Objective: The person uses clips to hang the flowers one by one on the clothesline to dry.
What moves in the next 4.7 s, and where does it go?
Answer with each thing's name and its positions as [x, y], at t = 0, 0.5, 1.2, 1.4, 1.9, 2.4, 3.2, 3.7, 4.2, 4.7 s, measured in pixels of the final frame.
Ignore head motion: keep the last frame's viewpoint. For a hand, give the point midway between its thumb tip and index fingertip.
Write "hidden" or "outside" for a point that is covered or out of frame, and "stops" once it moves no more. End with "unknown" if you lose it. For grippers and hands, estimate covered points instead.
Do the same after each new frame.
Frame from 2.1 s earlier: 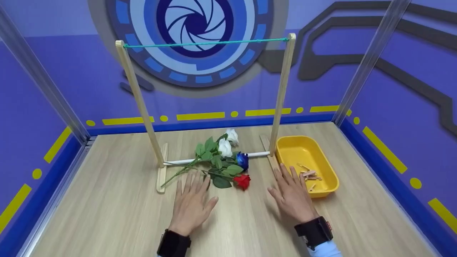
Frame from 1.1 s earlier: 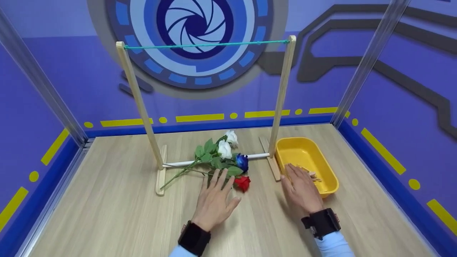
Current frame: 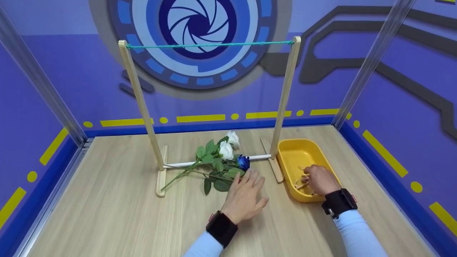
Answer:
wooden clip with hook: [306, 177] [306, 178] [297, 168] [293, 165] [273, 174] [251, 183] [251, 186] [249, 181] [249, 181] [253, 178]
left hand: [268, 189] [271, 192] [266, 192] [264, 192] [255, 190] [248, 183] [249, 186] [248, 185] [250, 190] [225, 179]
right hand: [310, 180] [312, 184] [302, 172] [296, 167] [276, 174] [256, 182] [251, 184] stops

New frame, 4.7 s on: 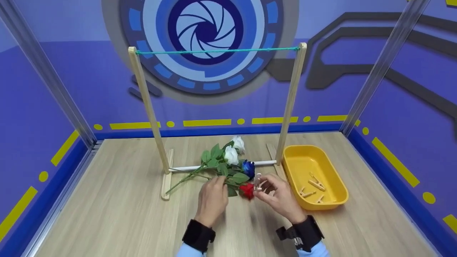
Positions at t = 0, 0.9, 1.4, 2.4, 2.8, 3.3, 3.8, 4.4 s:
red rose: [232, 186] [226, 184] [226, 185] [227, 180] [241, 174] [257, 161] [270, 147] [280, 135]
wooden clip with hook: [257, 183] [257, 183] [257, 183] [261, 181] [272, 168] [283, 137] [288, 110] [290, 85]
left hand: [229, 184] [207, 179] [209, 174] [217, 168] [234, 155] [253, 140] [265, 128] [273, 116]
right hand: [256, 190] [257, 189] [256, 190] [260, 186] [270, 174] [282, 144] [288, 117] [292, 91]

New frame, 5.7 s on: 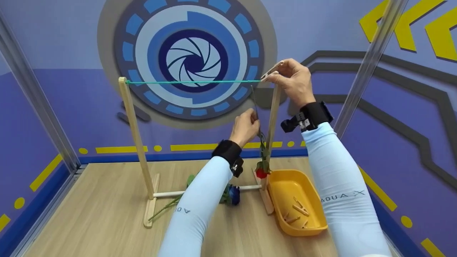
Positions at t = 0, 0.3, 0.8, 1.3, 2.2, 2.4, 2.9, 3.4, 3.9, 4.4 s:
red rose: [261, 141] [262, 140] [261, 137] [260, 135] [258, 132] [258, 132] [254, 133] stops
wooden clip with hook: [270, 74] [269, 76] [265, 80] [264, 80] stops
left hand: [260, 124] [262, 122] [262, 119] [261, 117] [261, 120] [261, 122] [256, 127] [244, 143] [238, 163] [231, 186]
right hand: [274, 76] [273, 78] [270, 80] [268, 80] [267, 81] [268, 81] [279, 92] [276, 132] [263, 164] [259, 186]

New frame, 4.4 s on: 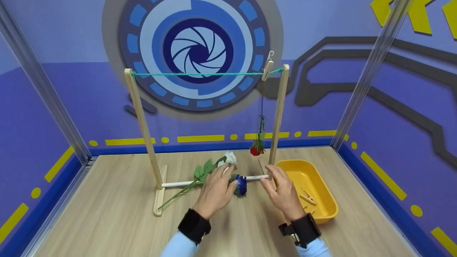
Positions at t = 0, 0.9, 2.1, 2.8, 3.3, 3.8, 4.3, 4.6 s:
wooden clip with hook: [308, 198] [308, 198] [308, 198] [302, 198] [299, 198] [294, 187] [272, 181] [263, 185]
left hand: [238, 176] [240, 197] [263, 203] [273, 205] [271, 207] [267, 206] [260, 205] [257, 204]
right hand: [266, 175] [267, 192] [300, 191] [303, 197] [304, 205] [295, 190] [276, 187] [266, 188]

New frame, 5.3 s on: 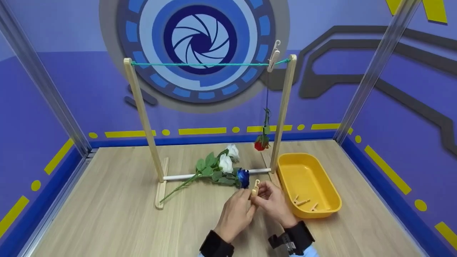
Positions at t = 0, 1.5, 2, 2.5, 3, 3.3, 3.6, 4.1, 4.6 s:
leafy white rose: [207, 166] [207, 166] [207, 166] [207, 166] [207, 166] [207, 166] [207, 166] [204, 160] [201, 150]
left hand: [257, 201] [252, 196] [235, 195] [203, 187] [187, 188] [181, 191] [181, 194] [182, 187] [180, 183]

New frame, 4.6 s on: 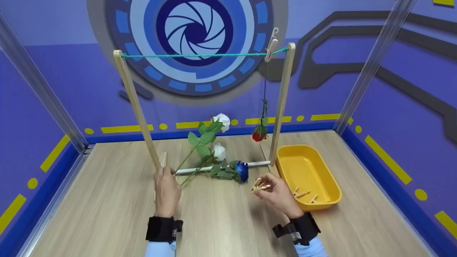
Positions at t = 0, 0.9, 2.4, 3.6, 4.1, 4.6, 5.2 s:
leafy white rose: [199, 144] [214, 160] [236, 189] [236, 200] [236, 200] [236, 201] [241, 193]
wooden clip with hook: [259, 186] [270, 180] stops
left hand: [178, 178] [177, 186] [200, 201] [210, 203] [202, 202] [194, 206] [200, 195]
right hand: [257, 190] [268, 183] stops

